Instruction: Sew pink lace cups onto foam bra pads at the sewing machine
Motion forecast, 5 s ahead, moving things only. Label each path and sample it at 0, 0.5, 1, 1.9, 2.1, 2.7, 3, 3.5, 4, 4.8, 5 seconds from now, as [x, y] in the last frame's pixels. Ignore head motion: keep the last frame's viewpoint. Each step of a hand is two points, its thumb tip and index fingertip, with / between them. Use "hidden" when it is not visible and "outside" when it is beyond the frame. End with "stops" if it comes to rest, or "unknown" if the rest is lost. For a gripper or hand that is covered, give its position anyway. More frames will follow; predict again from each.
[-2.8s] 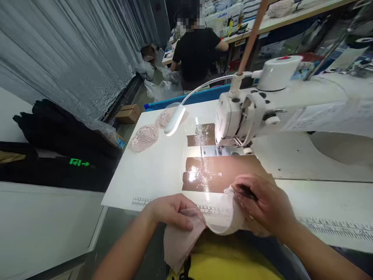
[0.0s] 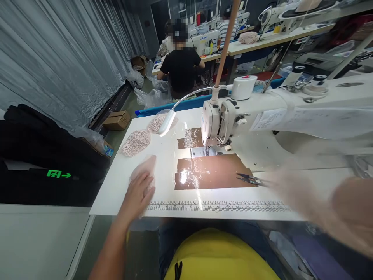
pink lace bra cup with foam pad: [143, 170] [135, 179] stops
pink lace bra cup with foam pad: hidden [206, 216] [240, 223] [215, 190] [213, 195] [216, 189] [208, 184] [215, 190] [210, 200] [213, 204] [215, 201]
left hand: [152, 188]/[153, 179] [210, 227]/[213, 211] [215, 216]/[215, 188] [196, 176]/[193, 190] [202, 180]/[199, 193] [183, 175]/[193, 177] [213, 198]/[208, 176] [188, 215]/[190, 197] [205, 204]/[204, 199] [206, 190]/[206, 198] [210, 197]/[206, 195]

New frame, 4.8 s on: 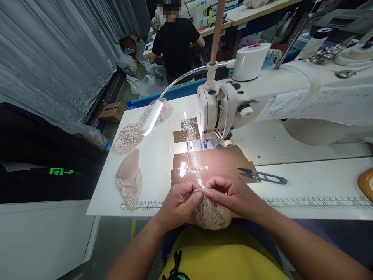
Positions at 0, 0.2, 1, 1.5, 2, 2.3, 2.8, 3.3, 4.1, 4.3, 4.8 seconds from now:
pink lace bra cup with foam pad: [129, 180] [129, 180] [129, 180] [129, 180] [129, 180] [129, 180] [129, 180] [124, 174] [200, 199] [202, 204] [205, 216]
pink lace bra cup with foam pad: [210, 210] [212, 208] [173, 157] [192, 170] [189, 156] [189, 154] [188, 150] [169, 164] [165, 161] [162, 161] [140, 167]
left hand: [202, 193]/[202, 200] [206, 203]/[203, 198] [192, 155]/[191, 163] [205, 161]/[209, 163] [202, 152]/[208, 150] [202, 152]/[208, 150] [200, 151]/[202, 142] [146, 157]/[144, 149] [174, 181]/[178, 171] [162, 176]/[161, 165] [195, 238]/[205, 210]
right hand: [206, 192]/[209, 197] [209, 194]/[214, 199] [228, 159]/[225, 162] [217, 162]/[211, 165] [219, 156]/[209, 155] [220, 158]/[209, 155] [219, 156]/[208, 153] [215, 157]/[207, 153] [200, 202]/[195, 192] unknown

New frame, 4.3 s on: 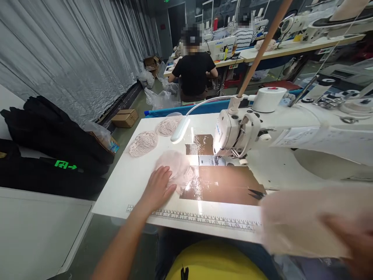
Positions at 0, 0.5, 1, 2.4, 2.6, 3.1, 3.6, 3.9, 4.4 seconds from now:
pink lace bra cup with foam pad: [213, 218] [215, 232] [225, 233] [212, 217] [214, 204] [215, 222] [211, 221] [212, 221] [215, 222]
pink lace bra cup with foam pad: [174, 170] [152, 172] stops
left hand: [174, 184]/[172, 173] [210, 248]/[219, 224] [215, 240]/[221, 193] [218, 227]/[222, 208] [209, 249]/[197, 254] [214, 222]/[209, 213] [209, 201]/[206, 206] [211, 202]/[207, 206] [213, 200]/[210, 204]

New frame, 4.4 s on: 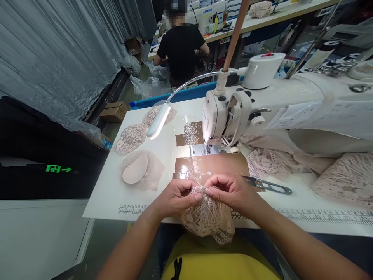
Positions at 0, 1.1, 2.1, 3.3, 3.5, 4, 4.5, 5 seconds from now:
pink lace bra cup with foam pad: [207, 215] [190, 162] [193, 156] [202, 190] [205, 190] [202, 182] [198, 171] [198, 175]
left hand: [202, 196]/[200, 199] [211, 170]/[210, 173] [205, 160]/[208, 157] [206, 176]/[211, 169] [212, 172]/[218, 166] [207, 166]/[212, 155] [205, 171]/[210, 166] [200, 168]/[201, 171]
right hand: [205, 190]/[207, 195] [224, 165]/[213, 167] [223, 164]/[211, 160] [222, 165]/[212, 164] [223, 165]/[212, 161] [223, 162]/[213, 157] [222, 160]/[216, 159] [224, 166]/[214, 164]

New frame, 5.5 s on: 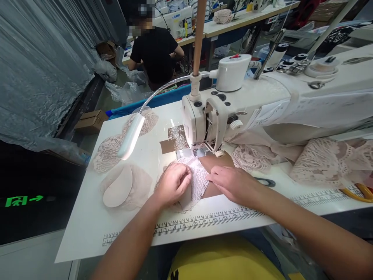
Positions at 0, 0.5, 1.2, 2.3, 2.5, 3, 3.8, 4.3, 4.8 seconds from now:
pink lace bra cup with foam pad: [186, 182] [182, 177] [180, 178] [179, 175] [176, 169] [173, 159] [167, 155] [182, 180] [183, 181]
left hand: [189, 176]/[190, 179] [199, 186]/[207, 180] [195, 185]/[206, 177] [184, 179]/[197, 167] [185, 173]/[195, 160] [186, 170]/[197, 162] [184, 158]/[193, 153] [188, 167]/[189, 163] [193, 168]/[198, 161]
right hand: [218, 181]/[213, 185] [228, 187]/[211, 184] [225, 181]/[209, 179] [220, 181]/[210, 184] [213, 175]/[207, 178] [209, 169]/[201, 170] [208, 163]/[194, 159] [208, 161]/[200, 162] [206, 165]/[198, 164]

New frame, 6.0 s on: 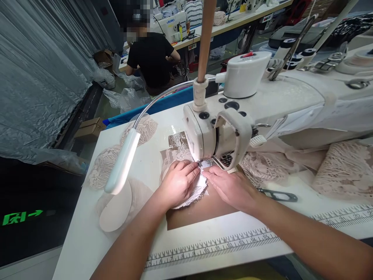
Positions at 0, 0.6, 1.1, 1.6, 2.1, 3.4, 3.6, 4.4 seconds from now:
pink lace bra cup with foam pad: [185, 182] [182, 176] [180, 176] [177, 172] [177, 171] [175, 173] [174, 171] [163, 165]
left hand: [195, 179]/[201, 170] [195, 178]/[200, 168] [197, 181]/[200, 169] [196, 184]/[203, 176] [200, 183]/[204, 172] [201, 186]/[205, 180] [202, 187]/[204, 176] [183, 166]/[186, 158]
right hand: [213, 177]/[204, 176] [213, 177]/[202, 174] [214, 176]/[202, 173] [214, 179]/[202, 177] [215, 176]/[203, 171] [216, 182]/[208, 184] [216, 179]/[208, 181] [215, 175]/[203, 172]

